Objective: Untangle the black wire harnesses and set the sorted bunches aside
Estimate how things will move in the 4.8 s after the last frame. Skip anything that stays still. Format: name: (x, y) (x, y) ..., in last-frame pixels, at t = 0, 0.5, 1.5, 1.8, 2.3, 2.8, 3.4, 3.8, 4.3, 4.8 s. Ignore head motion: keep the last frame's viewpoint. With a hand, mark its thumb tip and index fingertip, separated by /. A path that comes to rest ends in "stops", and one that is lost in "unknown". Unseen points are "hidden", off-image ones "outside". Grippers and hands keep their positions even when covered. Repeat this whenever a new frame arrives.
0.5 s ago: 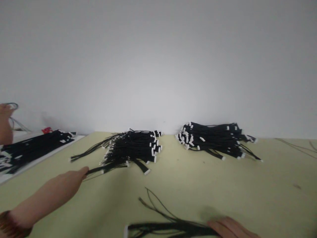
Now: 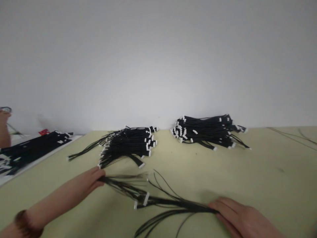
black wire harness with white connectors: hidden (195, 195) (185, 226) (225, 191) (209, 168) (215, 154) (215, 138) (210, 135) (197, 176) (190, 143)

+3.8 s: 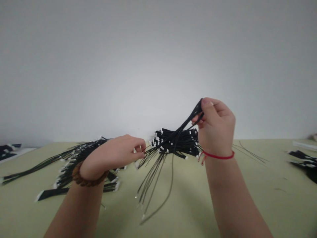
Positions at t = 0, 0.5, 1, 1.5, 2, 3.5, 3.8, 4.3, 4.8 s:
black wire harness with white connectors: (172, 139) (159, 172) (158, 146) (171, 153) (175, 130) (186, 118) (187, 118) (191, 119) (170, 139)
left hand: (144, 153)/(141, 156) (168, 141)/(163, 145) (155, 132)/(152, 139) (161, 144)/(161, 144) (159, 150)/(158, 152) (161, 145)/(156, 147) (166, 158)/(158, 152) (151, 135)/(153, 142) (149, 139)/(152, 138)
right hand: (203, 99)/(203, 103) (157, 135)/(155, 126) (159, 131)/(162, 138) (173, 115)/(177, 123) (201, 99)/(201, 109) (223, 101)/(217, 109) (225, 101)/(219, 109) (225, 100)/(222, 112) (184, 106)/(182, 113)

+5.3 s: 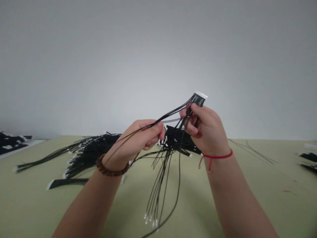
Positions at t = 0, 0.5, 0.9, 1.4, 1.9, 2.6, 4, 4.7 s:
black wire harness with white connectors: (171, 136) (164, 109) (168, 145) (163, 150) (161, 142) (165, 165) (136, 124) (128, 129)
left hand: (164, 124)/(160, 139) (143, 122)/(153, 126) (168, 140)/(164, 128) (162, 127)/(163, 127) (158, 125)/(164, 128) (162, 132)/(166, 124) (119, 105)/(118, 109) (109, 96)/(111, 103)
right hand: (191, 103)/(186, 110) (178, 114)/(182, 117) (164, 123)/(164, 127) (163, 121)/(169, 118) (161, 129)/(157, 128) (159, 131)/(159, 136) (162, 143)/(159, 149) (178, 177)/(169, 160)

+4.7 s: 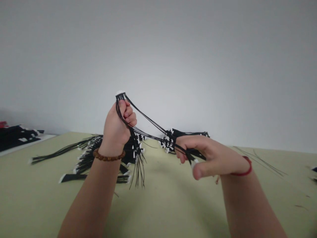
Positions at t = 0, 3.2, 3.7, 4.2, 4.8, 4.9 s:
black wire harness with white connectors: (146, 132) (129, 149) (132, 133) (131, 153) (167, 159) (169, 162)
left hand: (127, 100)/(129, 106) (101, 96)/(100, 108) (104, 94)/(109, 108) (133, 108)/(130, 118) (180, 137)/(176, 145) (179, 138)/(174, 148)
right hand: (197, 182)/(185, 164) (186, 193)/(182, 176) (189, 144)/(184, 128) (176, 159)/(167, 152) (187, 132)/(185, 122) (188, 133)/(184, 124)

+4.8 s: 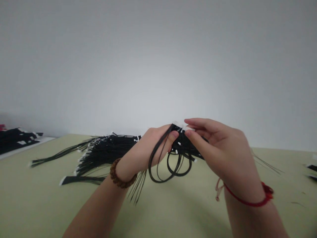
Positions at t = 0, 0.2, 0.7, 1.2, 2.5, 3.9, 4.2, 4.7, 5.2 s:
black wire harness with white connectors: (168, 159) (170, 161) (179, 172) (179, 214) (171, 220) (170, 217) (170, 215) (169, 212) (167, 207)
left hand: (181, 137)/(177, 145) (180, 138)/(175, 148) (187, 148)/(182, 158) outside unknown
right hand: (187, 132)/(185, 122) (188, 133)/(184, 124) (185, 136)/(185, 140) (166, 175)/(169, 181) (164, 184)/(167, 191) (163, 187)/(164, 185) (164, 185)/(166, 183) (170, 166)/(171, 170) (183, 213)/(177, 228)

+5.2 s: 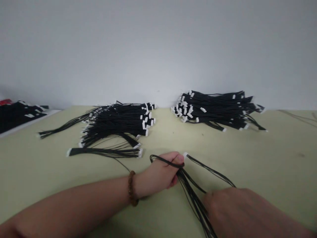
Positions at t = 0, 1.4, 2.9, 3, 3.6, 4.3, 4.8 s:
black wire harness with white connectors: (193, 193) (195, 191) (192, 193) (193, 194) (191, 183) (185, 183) (198, 193)
left hand: (185, 156)/(180, 171) (183, 151)/(185, 162) (182, 154)/(181, 167) (182, 156)/(181, 169) (181, 150)/(180, 164) (185, 155)/(183, 171) (184, 155)/(181, 169)
right hand: (219, 203)/(209, 218) (283, 101)/(244, 110) (199, 170)/(200, 173) (200, 172)/(196, 172) (204, 196)/(209, 208) (193, 181)/(189, 187) (199, 173)/(198, 181)

